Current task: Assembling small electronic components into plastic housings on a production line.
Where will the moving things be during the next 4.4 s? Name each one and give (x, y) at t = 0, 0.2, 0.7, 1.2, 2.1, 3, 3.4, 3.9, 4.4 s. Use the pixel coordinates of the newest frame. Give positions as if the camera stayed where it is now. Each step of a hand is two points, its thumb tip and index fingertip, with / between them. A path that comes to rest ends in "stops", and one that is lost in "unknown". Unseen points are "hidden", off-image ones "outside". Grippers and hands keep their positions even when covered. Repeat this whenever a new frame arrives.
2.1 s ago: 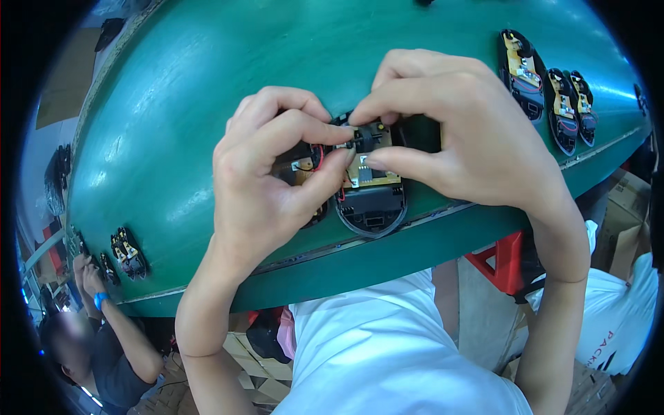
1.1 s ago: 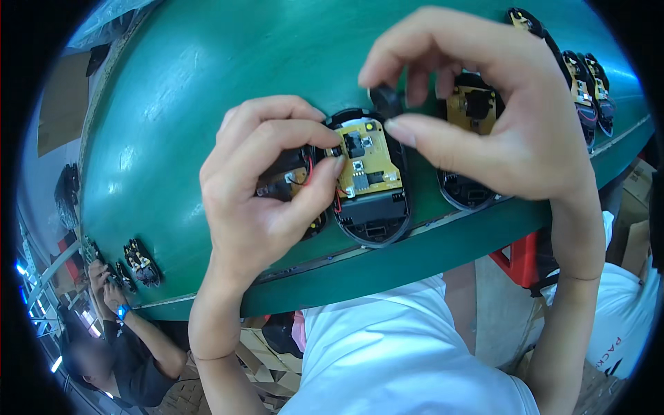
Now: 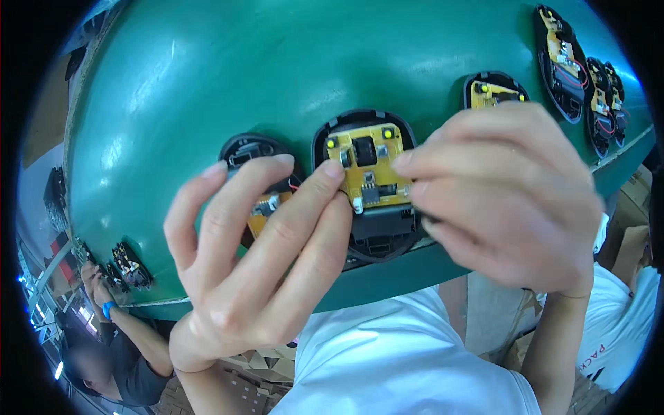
black scroll wheel: (442, 155) (450, 162) (431, 139) (400, 183) (359, 188) hidden hidden (245, 219) (247, 220)
black mouse base with yellow circuit board: (366, 184) (378, 182) (366, 198) (357, 203) (358, 230) (297, 233) (279, 234) (255, 249) (254, 249)
left hand: (309, 224)/(329, 197) (326, 223)/(355, 192) (308, 249)/(358, 209) (306, 251)/(345, 212) (310, 185)/(297, 151) (264, 152)/(267, 133) (249, 196)/(240, 184) (235, 212)/(223, 208) (232, 212)/(218, 205)
right hand: (447, 203)/(435, 187) (474, 171)/(467, 141) (446, 157)/(432, 115) (418, 191)/(398, 159) (373, 203)/(371, 182) (278, 159)/(290, 142) (282, 207)/(264, 187) (265, 226)/(250, 219) (275, 225)/(255, 225)

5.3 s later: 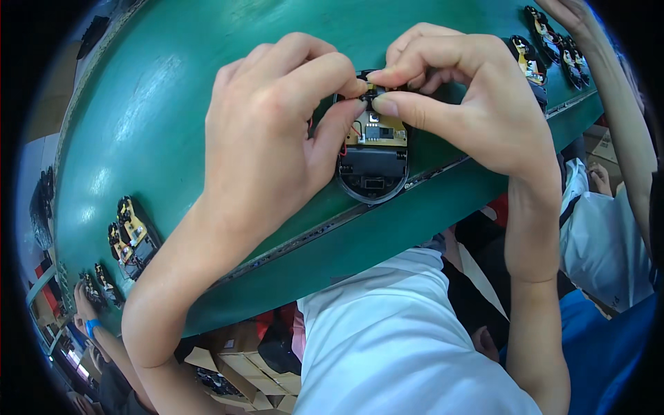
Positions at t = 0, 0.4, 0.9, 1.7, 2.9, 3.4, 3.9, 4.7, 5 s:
black scroll wheel: (377, 94) (380, 93) (369, 105) (388, 115) (389, 106) (347, 108) (305, 113) (313, 132) (315, 130)
black mouse base with yellow circuit board: (373, 141) (376, 136) (363, 151) (387, 155) (395, 154) (352, 158) (310, 164) (315, 169) (315, 168)
left hand: (342, 106)/(338, 87) (345, 105)/(352, 80) (328, 120)/(334, 99) (356, 124)/(362, 102) (346, 132)/(362, 96) (345, 129)/(327, 112) (282, 138)/(275, 125) (285, 150)/(278, 137) (284, 150)/(275, 135)
right hand: (393, 108)/(385, 85) (392, 108)/(390, 78) (384, 121)/(372, 93) (401, 130)/(392, 105) (397, 130)/(385, 89) (349, 122)/(340, 101) (307, 131)/(301, 101) (325, 147)/(302, 116) (334, 144)/(304, 114)

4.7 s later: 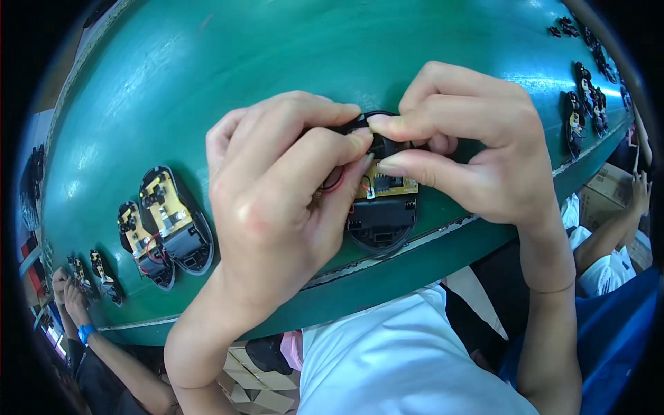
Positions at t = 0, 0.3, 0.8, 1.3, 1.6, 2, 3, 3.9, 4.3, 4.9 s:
black scroll wheel: (385, 146) (383, 144) (428, 114) (419, 147) (416, 150) (414, 162) (430, 168) (380, 143) (395, 133) (396, 122)
black mouse base with yellow circuit board: (382, 187) (381, 186) (386, 177) (380, 187) (382, 185) (383, 184) (382, 190) (361, 198) (372, 195) (370, 198)
left hand: (343, 158)/(344, 145) (344, 159)/(343, 142) (335, 156)/(348, 131) (333, 160)/(346, 136) (339, 160)/(353, 131) (372, 218)/(361, 128) (362, 200)/(374, 121) (342, 174)/(354, 120) (352, 127)/(360, 98) (363, 128)/(361, 115)
right hand: (392, 164)/(378, 127) (400, 162)/(378, 125) (434, 134)/(424, 82) (430, 171)/(424, 119) (422, 173)/(421, 128) (419, 182)/(423, 142) (432, 186)/(446, 150) (392, 155)/(399, 124) (401, 141)/(408, 107) (397, 142)/(394, 93)

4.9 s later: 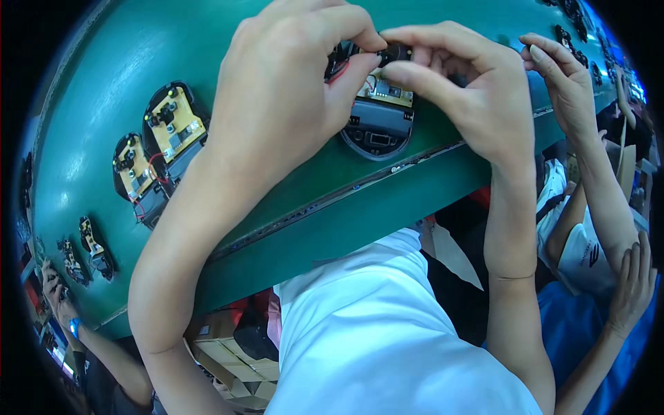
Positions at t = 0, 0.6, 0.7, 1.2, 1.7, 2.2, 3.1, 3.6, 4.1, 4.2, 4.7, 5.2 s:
black scroll wheel: (394, 56) (399, 49) (392, 51) (388, 41) (388, 41) (388, 41) hidden hidden hidden hidden hidden hidden
black mouse base with yellow circuit board: (380, 104) (387, 95) (381, 98) (532, 38) stops
left hand: (370, 56)/(371, 43) (372, 59)/(372, 41) (367, 60)/(367, 42) (346, 64)/(352, 9) (117, 230)/(107, 199) (148, 255)/(138, 243) (146, 218)/(138, 200) (267, 171)/(289, 106) (242, 279)/(240, 268) (261, 321)/(255, 310) (189, 306)/(213, 299) (139, 252)/(161, 271)
right hand: (394, 77)/(390, 41) (400, 67)/(402, 52) (394, 71)/(397, 51) outside outside outside (172, 203)/(182, 186) (324, 131)/(330, 128) (277, 184)/(271, 176) (271, 246)/(257, 246) (162, 330)/(140, 328) (162, 341)/(138, 323)

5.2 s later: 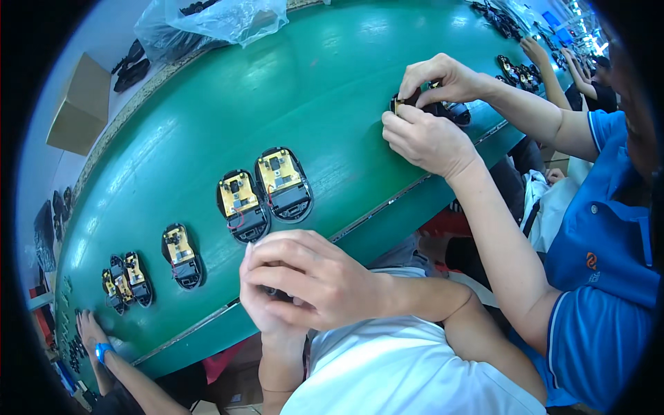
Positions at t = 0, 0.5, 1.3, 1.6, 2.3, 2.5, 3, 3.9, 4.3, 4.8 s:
black mouse base with yellow circuit board: (242, 206) (242, 206) (242, 206) (242, 206) (242, 206) (242, 206) (248, 202) (263, 198) (265, 204) (264, 208)
black scroll wheel: hidden hidden hidden (272, 274) (284, 271) (284, 280) (275, 247) (262, 194) (245, 187) (239, 191)
left hand: (247, 248)/(272, 256) (233, 250)/(268, 262) (257, 262)/(285, 262) (248, 264)/(277, 269) (268, 272)/(281, 268) (266, 276)/(283, 273) (227, 237)/(223, 209) (238, 199)/(236, 178) (241, 200)/(235, 181) (237, 196)/(231, 184)
right hand: (270, 304)/(258, 281) (275, 288)/(260, 272) (279, 274)/(263, 251) (285, 281)/(266, 256) (286, 280)/(279, 259) (286, 288)/(277, 266) (268, 237)/(259, 216) (267, 203)/(253, 184) (250, 194)/(242, 174) (244, 195)/(238, 180)

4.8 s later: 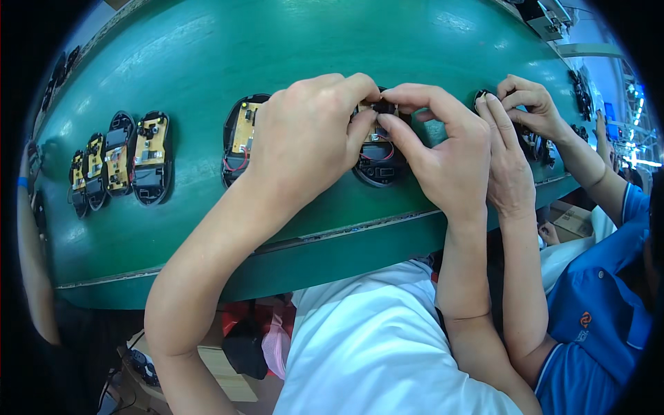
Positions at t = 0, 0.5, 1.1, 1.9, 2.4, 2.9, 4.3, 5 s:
black mouse base with yellow circuit board: (381, 140) (382, 141) (371, 147) (369, 153) (365, 155) (371, 151) (351, 142) (351, 142)
black mouse base with yellow circuit board: (243, 137) (243, 137) (243, 137) (243, 137) (243, 137) (243, 137) (243, 137) (292, 203)
black scroll wheel: (385, 108) (391, 108) (387, 113) (374, 115) (368, 118) (370, 114) (370, 114) hidden
black scroll wheel: hidden hidden hidden hidden hidden hidden (293, 246) (307, 150)
left hand: (370, 111)/(368, 94) (372, 114)/(368, 96) (364, 121)/(357, 102) (357, 120)/(355, 102) (355, 118)/(348, 102) (359, 117)/(348, 107) (213, 197)/(239, 217) (265, 199)/(255, 194)
right hand: (388, 115)/(394, 95) (391, 113)/(396, 98) (387, 123)/(392, 98) (377, 126)/(383, 106) (374, 121)/(379, 109) (375, 127)/(375, 103) (277, 266)/(275, 230) (309, 165)/(308, 132)

